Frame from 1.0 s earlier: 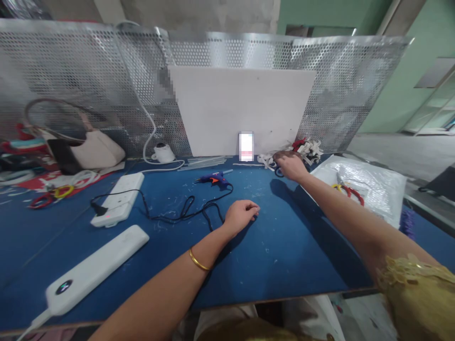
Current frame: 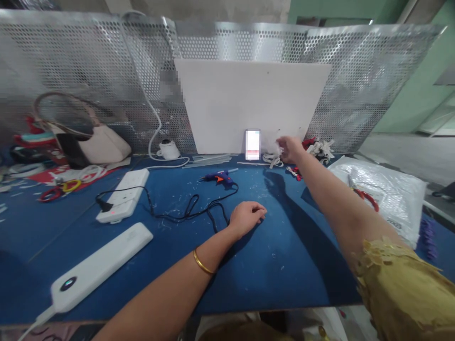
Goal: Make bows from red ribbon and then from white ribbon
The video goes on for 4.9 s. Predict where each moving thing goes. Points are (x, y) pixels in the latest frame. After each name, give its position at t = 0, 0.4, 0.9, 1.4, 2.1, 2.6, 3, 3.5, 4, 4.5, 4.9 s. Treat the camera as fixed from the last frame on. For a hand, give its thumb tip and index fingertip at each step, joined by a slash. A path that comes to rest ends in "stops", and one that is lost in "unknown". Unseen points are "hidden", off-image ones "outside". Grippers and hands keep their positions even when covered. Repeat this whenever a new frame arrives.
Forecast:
white ribbon strip: (276, 153) (286, 118) (300, 149) (290, 194) (283, 197) (275, 193) (276, 200) (267, 205) (272, 198) (273, 198) (268, 189)
left hand: (266, 212)/(267, 215) (266, 213)/(267, 215) (262, 198)/(263, 200) (293, 203)/(293, 209) (273, 200)/(272, 204) (276, 206)/(270, 199) (272, 201)/(274, 206) (272, 201)/(278, 202) (275, 202)/(279, 205) (276, 203)/(277, 197) (266, 193)/(259, 171)
right hand: (280, 139)/(276, 141) (312, 81)/(302, 84) (398, 88)/(349, 95) (336, 170)/(318, 170) (301, 182)/(304, 165) (288, 191)/(280, 194) (285, 195)/(282, 177) (278, 201)/(268, 200) (281, 194)/(275, 197) (278, 197)/(276, 206) (276, 198)/(272, 204)

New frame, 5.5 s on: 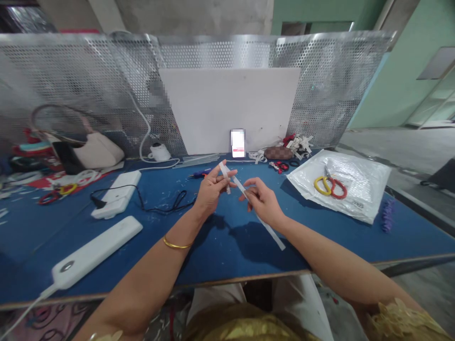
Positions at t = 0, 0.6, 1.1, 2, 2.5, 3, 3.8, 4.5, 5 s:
white ribbon strip: (240, 188) (242, 201) (252, 197) (256, 191) (257, 191) (242, 186) (243, 189) (239, 193) (245, 194)
left hand: (233, 179)/(226, 162) (237, 185)/(233, 167) (247, 199)/(250, 179) (253, 208)/(260, 188) (252, 210)/(262, 190) (243, 190)/(242, 166) (243, 194)/(245, 171) (243, 190)/(241, 168) (248, 198)/(250, 176)
right hand: (246, 193)/(244, 190) (244, 201)/(235, 196) (255, 188)/(248, 189) (258, 180)/(255, 184) (257, 180)/(258, 186) (245, 195)/(247, 199) (242, 198)/(243, 202) (250, 228)/(252, 227) (248, 193)/(244, 194)

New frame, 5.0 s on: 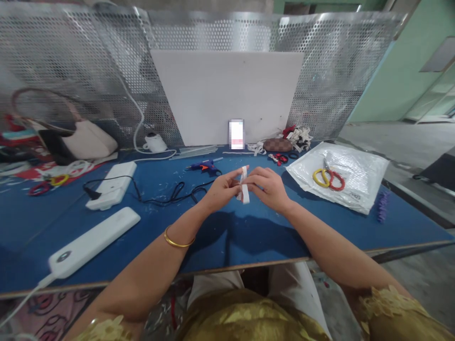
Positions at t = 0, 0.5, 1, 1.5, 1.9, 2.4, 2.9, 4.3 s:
white ribbon strip: (245, 185) (247, 185) (250, 193) (249, 194) (250, 193) (250, 191) (248, 193) (246, 184)
left hand: (248, 189)/(249, 167) (250, 194)/(254, 176) (254, 200)/(258, 179) (256, 200)/(261, 179) (255, 199)/(260, 179) (254, 199)/(259, 178) (254, 199)/(259, 179) (250, 194)/(255, 175)
right hand: (247, 183)/(243, 185) (247, 183)/(253, 174) (248, 191)/(250, 192) (248, 189)/(243, 194) (249, 191)/(245, 187) (248, 185)/(245, 188) (247, 190)/(247, 191) (246, 189)/(242, 182)

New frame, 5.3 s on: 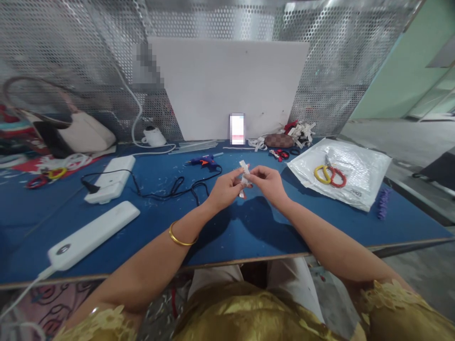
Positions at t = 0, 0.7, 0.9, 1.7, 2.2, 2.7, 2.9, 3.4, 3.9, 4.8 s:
left hand: (247, 186)/(249, 167) (244, 188)/(248, 168) (242, 188)/(247, 168) (245, 190)/(249, 171) (249, 194)/(255, 175) (255, 190)/(256, 173) (253, 187)/(255, 170) (253, 188)/(256, 169) (252, 184)/(250, 165) (246, 187)/(250, 169)
right hand: (247, 175)/(249, 179) (248, 181)/(248, 186) (252, 182)/(252, 185) (251, 184)/(252, 187) (248, 182)/(250, 184) (256, 168)/(251, 166) (247, 185)/(242, 179) (243, 186)/(241, 182) (255, 170)/(255, 174) (247, 178)/(245, 184)

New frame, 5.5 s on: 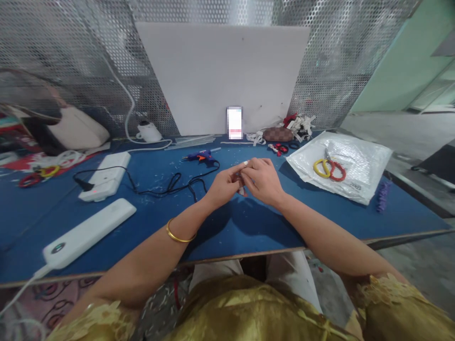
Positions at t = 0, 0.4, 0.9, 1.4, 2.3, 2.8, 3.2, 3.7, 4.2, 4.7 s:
white ribbon strip: (242, 177) (245, 178) (249, 183) (250, 184) (246, 182) (243, 172) (244, 176) (240, 169) (240, 174) (243, 176)
left hand: (245, 185)/(251, 164) (249, 184)/(252, 165) (254, 188)/(259, 169) (254, 190)/(258, 169) (252, 186)/(255, 167) (247, 178)/(248, 158) (249, 181)/(252, 162) (244, 173)/(243, 156) (245, 178)/(248, 165) (248, 179)/(248, 163)
right hand: (244, 176)/(245, 182) (247, 173)/(249, 169) (246, 179)/(241, 177) (248, 183)/(249, 183) (244, 177)/(246, 180) (247, 173)/(246, 175) (244, 178)/(244, 181) (254, 171)/(256, 177) (248, 166)/(252, 176) (253, 159)/(255, 171)

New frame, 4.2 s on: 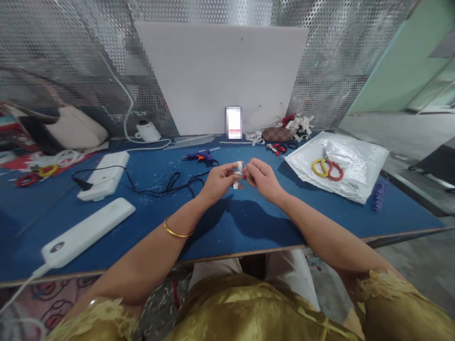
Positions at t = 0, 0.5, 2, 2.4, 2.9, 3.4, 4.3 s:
left hand: (244, 177)/(247, 165) (246, 179)/(247, 163) (244, 171)/(246, 161) (243, 170)/(247, 166) (247, 173)/(246, 174) (240, 167)/(239, 171) (244, 171)/(242, 176)
right hand: (247, 166)/(250, 176) (251, 158)/(253, 171) (249, 162)/(253, 169) (247, 164)/(250, 171) (245, 167)/(247, 171) (243, 174)/(247, 178) (245, 166)/(249, 169)

